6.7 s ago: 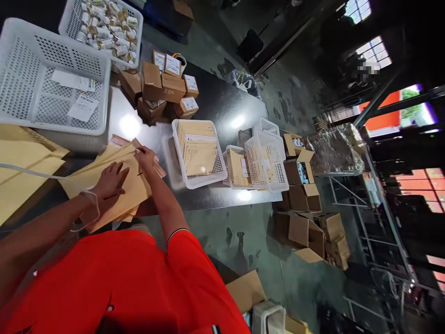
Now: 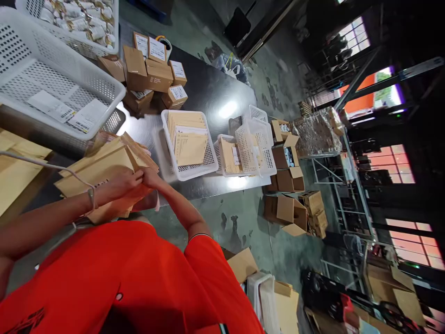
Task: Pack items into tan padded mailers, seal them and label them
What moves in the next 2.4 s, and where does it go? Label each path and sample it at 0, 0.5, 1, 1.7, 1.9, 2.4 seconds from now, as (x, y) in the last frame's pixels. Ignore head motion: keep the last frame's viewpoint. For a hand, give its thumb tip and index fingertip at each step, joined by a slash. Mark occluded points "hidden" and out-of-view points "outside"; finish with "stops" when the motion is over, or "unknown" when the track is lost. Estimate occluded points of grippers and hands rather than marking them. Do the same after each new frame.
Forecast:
tan padded mailer: (108, 178) (103, 185) (104, 182) (99, 181) (102, 182) (105, 180)
bunch of white adhesive backing strips: (157, 200) hidden hidden (162, 184) (160, 195) (156, 188)
left hand: (133, 181)/(142, 182) (117, 184)/(115, 169) (117, 179)/(114, 167) (129, 177)/(128, 168) (127, 175)/(122, 164) (125, 165)/(112, 149)
right hand: (138, 176)/(134, 176) (119, 146)/(119, 144) unknown

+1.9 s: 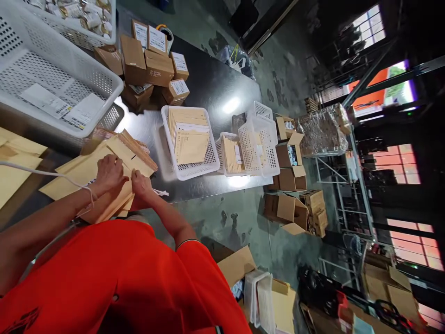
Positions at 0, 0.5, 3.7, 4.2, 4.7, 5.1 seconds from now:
brown paper envelope: (192, 147) (192, 147) (154, 145) (149, 164) hidden hidden
bunch of white adhesive backing strips: (159, 193) (155, 186) (155, 187) (167, 194) (152, 195) (132, 169)
left hand: (125, 173)/(120, 162) (123, 162)/(110, 146) (120, 166)/(126, 170) (123, 170)/(127, 176) (127, 177)/(135, 179) (107, 180)/(104, 162)
right hand: (134, 178)/(131, 173) (129, 187)/(139, 176) (169, 154)/(170, 157) (160, 160)/(162, 164) (137, 177)/(133, 178) (121, 149)/(121, 143)

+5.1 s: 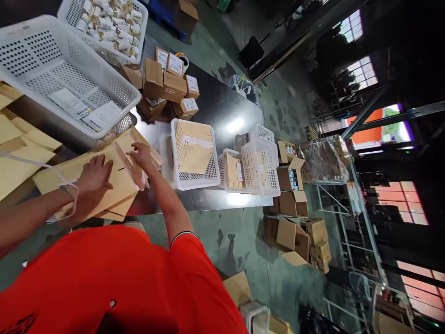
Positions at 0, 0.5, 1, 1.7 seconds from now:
bunch of white adhesive backing strips: (136, 173) (134, 168) (134, 166) (151, 199)
left hand: (111, 181)/(111, 163) (113, 184)/(114, 164) (113, 185)/(118, 165) (127, 180)/(128, 167)
right hand: (130, 154)/(130, 148) (128, 142)/(126, 143) (141, 148)/(136, 150) (146, 175)/(143, 178)

